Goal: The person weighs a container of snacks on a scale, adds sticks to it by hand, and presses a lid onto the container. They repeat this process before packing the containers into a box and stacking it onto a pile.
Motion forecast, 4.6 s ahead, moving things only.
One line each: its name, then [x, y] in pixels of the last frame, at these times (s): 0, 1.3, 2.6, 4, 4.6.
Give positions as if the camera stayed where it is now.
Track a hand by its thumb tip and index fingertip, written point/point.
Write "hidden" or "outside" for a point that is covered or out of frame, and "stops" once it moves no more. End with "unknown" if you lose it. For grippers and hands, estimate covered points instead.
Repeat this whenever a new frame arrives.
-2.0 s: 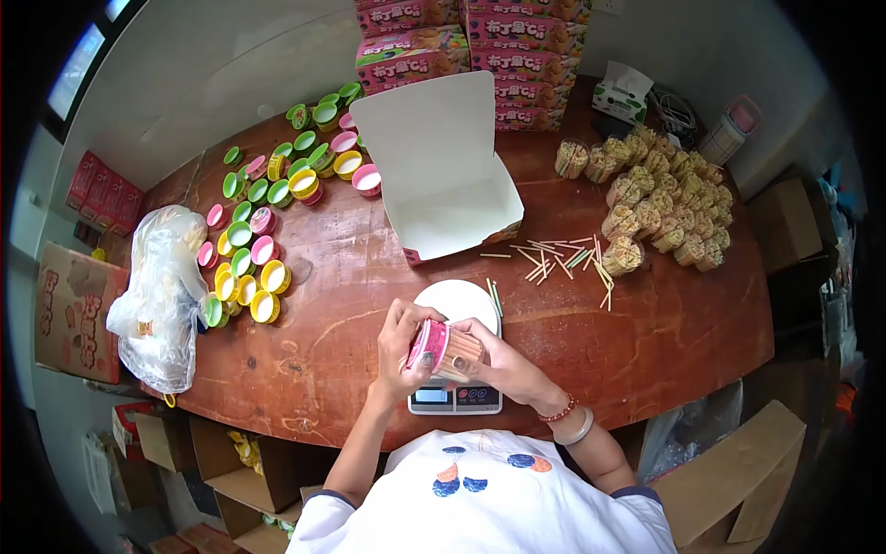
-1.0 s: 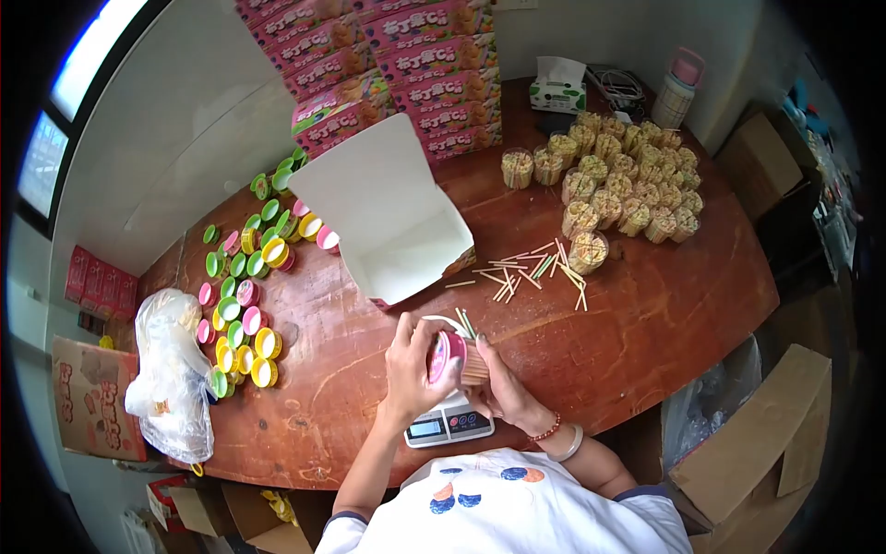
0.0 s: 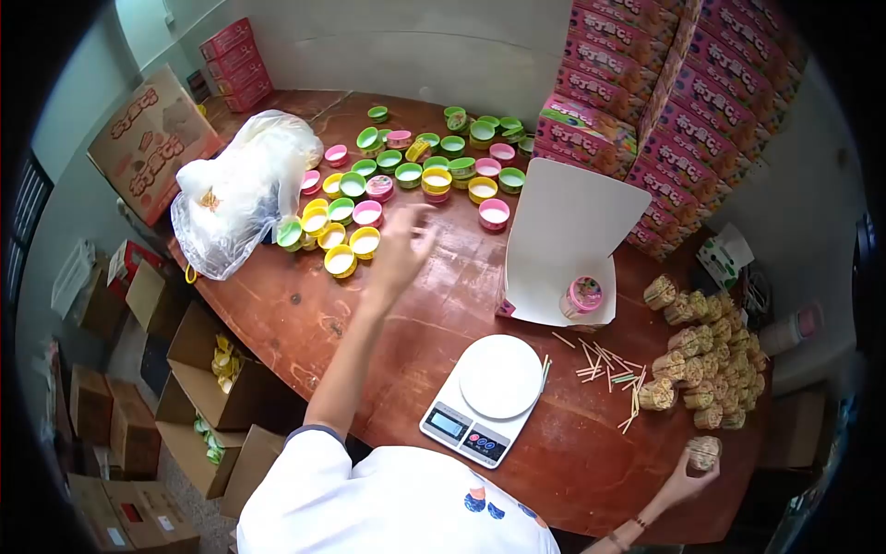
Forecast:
clear cup of snack sticks: [703, 453] [505, 379] [514, 378] [503, 373] [512, 387]
yellow lid: [365, 242] [365, 242] [365, 242] [409, 330] [506, 372]
left hand: [443, 244]/[428, 214] [482, 401]/[502, 345] [505, 396]/[518, 354] [422, 351]/[419, 306] [505, 392]/[523, 351]
right hand: [690, 447]/[713, 451] [567, 384]/[579, 370] [552, 358]/[549, 329] [565, 388]/[571, 375] [493, 394]/[517, 362]

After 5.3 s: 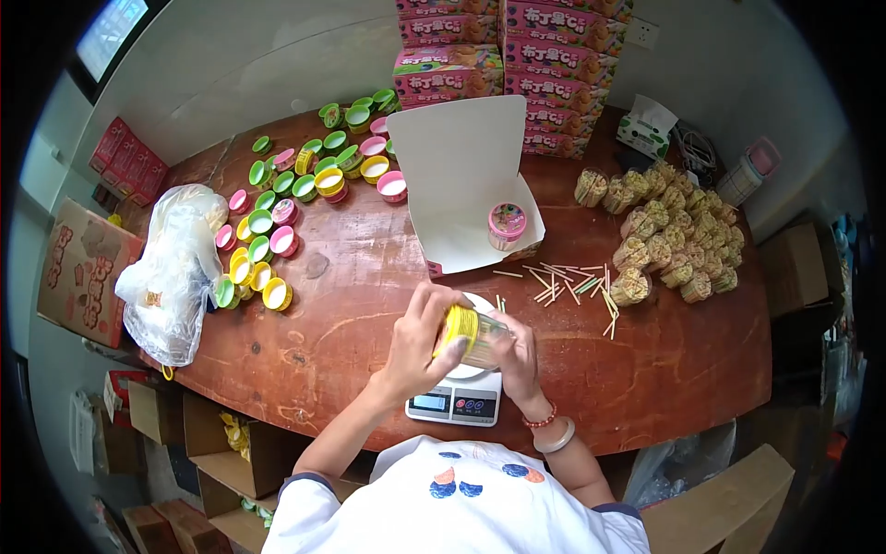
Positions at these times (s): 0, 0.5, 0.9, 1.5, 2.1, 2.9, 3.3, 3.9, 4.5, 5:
snack cup with pink lid: [505, 226] [505, 226] [505, 226] [505, 221] [503, 194] [497, 221] stops
clear cup of snack sticks: [485, 341] [483, 329] [489, 377] [462, 228] [461, 218] stops
yellow lid: [458, 334] [459, 316] [490, 375] [461, 213] [460, 202] stops
clear cup of snack sticks: [630, 287] [630, 287] [630, 287] [630, 287] [630, 287] [624, 290] [467, 336] stops
green lid: [260, 222] [260, 222] [260, 222] [260, 222] [292, 260] [344, 316] stops
left hand: [467, 343]/[464, 309] [467, 313]/[468, 292] [505, 401]/[506, 351] [479, 236]/[464, 204] [283, 201]/[268, 193] [332, 309]/[334, 298] [328, 323]/[326, 300] [500, 340]/[503, 319] [493, 339]/[490, 322] [439, 325]/[435, 312]
right hand: [489, 325]/[474, 321] [512, 326]/[479, 333] [511, 338]/[466, 347] [487, 238]/[507, 214] [511, 197]/[537, 170] [601, 299]/[631, 282] [460, 363]/[487, 313] [537, 302]/[491, 281] [527, 293]/[467, 303] [479, 354]/[493, 303]

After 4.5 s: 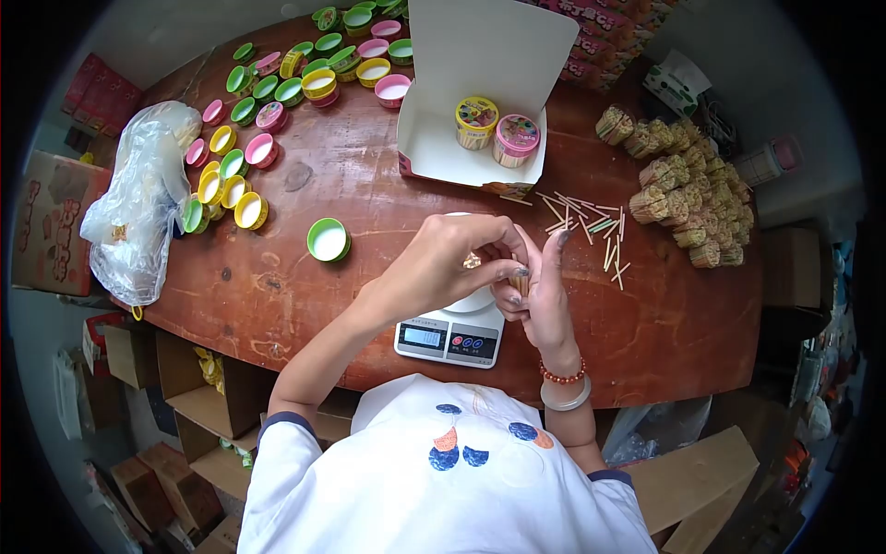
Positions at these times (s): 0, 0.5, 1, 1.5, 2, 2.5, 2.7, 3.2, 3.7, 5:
left hand: [517, 276]/[515, 255] [450, 252]/[446, 235] [432, 259]/[437, 242] [460, 268]/[464, 255] [478, 294]/[503, 260] [501, 334]/[506, 314] [499, 348]/[501, 333] [476, 249]/[477, 227] [439, 269]/[447, 253] [390, 247]/[365, 184]
right hand: [565, 226]/[483, 228] [490, 290]/[509, 231] [458, 281]/[487, 225] [454, 283]/[483, 230] [459, 295]/[513, 224] [458, 347]/[515, 227] [457, 372]/[516, 252] [489, 268]/[483, 248] [518, 258]/[519, 235] [553, 270]/[550, 257]

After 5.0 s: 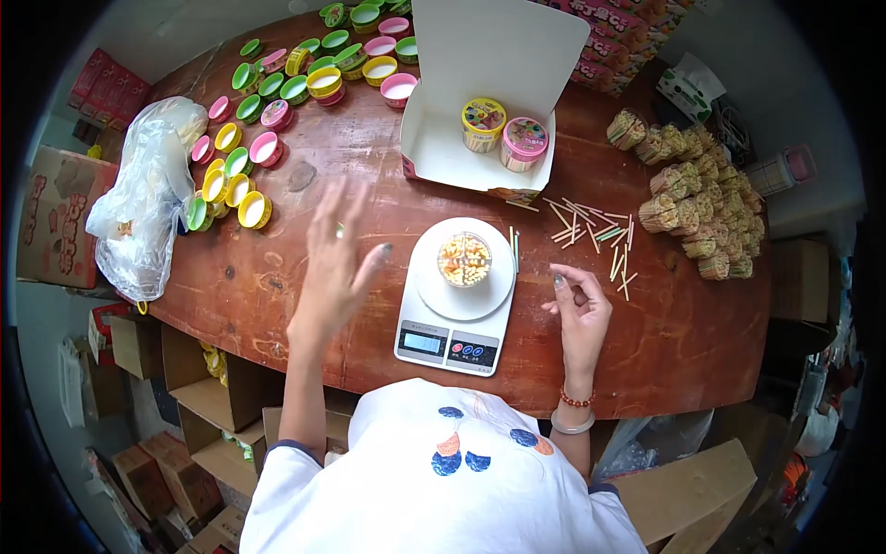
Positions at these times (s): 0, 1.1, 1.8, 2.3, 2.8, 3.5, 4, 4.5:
clear cup of snack sticks: [464, 260] [467, 261] [506, 308] [531, 289] [491, 347] [472, 193] [441, 118] [436, 124]
green lid: hidden [434, 263] [466, 298] [502, 258] [529, 376] [458, 182] [438, 106] [437, 106]
clear cup of snack sticks: [658, 213] [658, 213] [658, 213] [658, 213] [658, 213] [658, 213] [665, 214] [499, 266]
left hand: [390, 254]/[365, 189] [426, 296]/[435, 219] [480, 319]/[486, 256] [558, 290]/[532, 247] [595, 325]/[580, 274] [487, 203]/[477, 155] [460, 115]/[444, 91] [266, 160]/[247, 135]
right hand: [557, 280]/[555, 267] [455, 292]/[478, 235] [529, 285]/[496, 262] [525, 307]/[540, 268] [488, 289]/[457, 324] [570, 246]/[526, 262] [652, 210]/[689, 220] [489, 284]/[516, 240]

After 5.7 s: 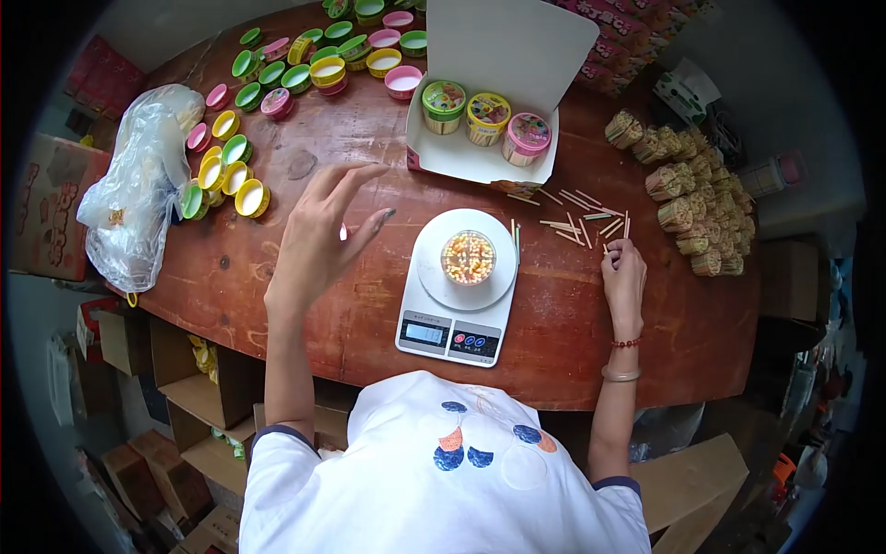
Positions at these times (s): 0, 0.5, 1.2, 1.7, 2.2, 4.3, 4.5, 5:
clear cup of snack sticks: [468, 259] [468, 259] [468, 259] [468, 259] [468, 259] [539, 320] [551, 298] [492, 305]
pink lid: [341, 231] [341, 231] [341, 231] [327, 239] [343, 244] [603, 361] [604, 326] [530, 315]
thin snack stick: [606, 249] [527, 241] hidden hidden hidden hidden hidden hidden
left hand: [381, 214]/[379, 169] [331, 216]/[330, 189] [312, 239]/[308, 215] [334, 262]/[313, 222] [352, 269]/[332, 223] [595, 265]/[604, 211] [591, 259]/[602, 204] [524, 236]/[529, 186]
right hand: [611, 254]/[614, 248] [548, 241]/[550, 232] [478, 264]/[474, 247] [626, 282]/[630, 284] [594, 276]/[612, 262] [559, 337]/[504, 313] [523, 304]/[574, 267] [500, 253]/[480, 276]

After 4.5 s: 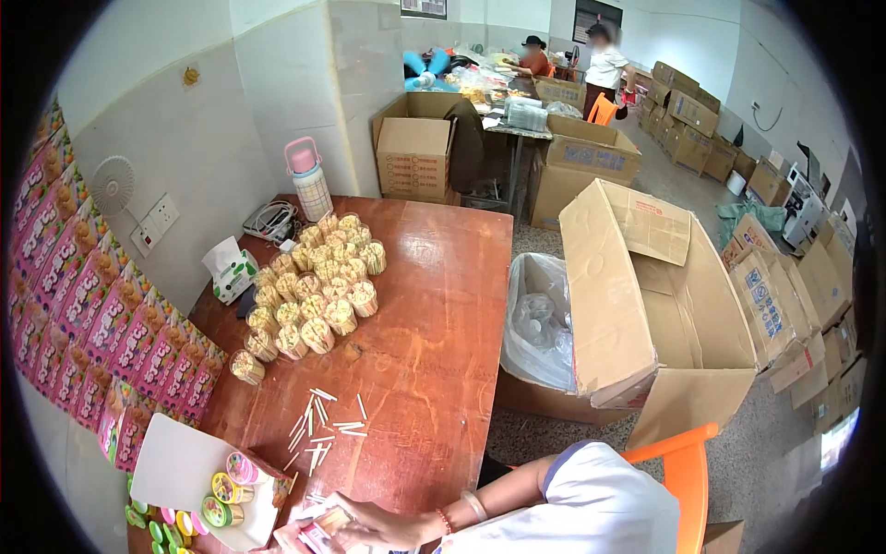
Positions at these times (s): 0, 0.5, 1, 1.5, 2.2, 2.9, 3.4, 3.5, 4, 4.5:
clear cup of snack sticks: [332, 524] [347, 549] outside outside [262, 488] stops
pink lid: [314, 537] outside outside outside [255, 485] stops
clear cup of snack sticks: [318, 335] [318, 335] [318, 335] [318, 335] [318, 335] [383, 307] outside stops
left hand: [295, 504]/[261, 485] [290, 528]/[258, 516] [283, 510]/[253, 498] outside [264, 487]/[242, 485] outside outside outside outside outside
right hand: [341, 536]/[323, 486] [317, 527]/[333, 544] [328, 548]/outside [311, 465]/[307, 462] [272, 479]/[269, 471] [377, 316]/[373, 294] outside/[296, 537] [337, 530]/[303, 499] [352, 427]/[348, 420] [330, 469]/[319, 452]

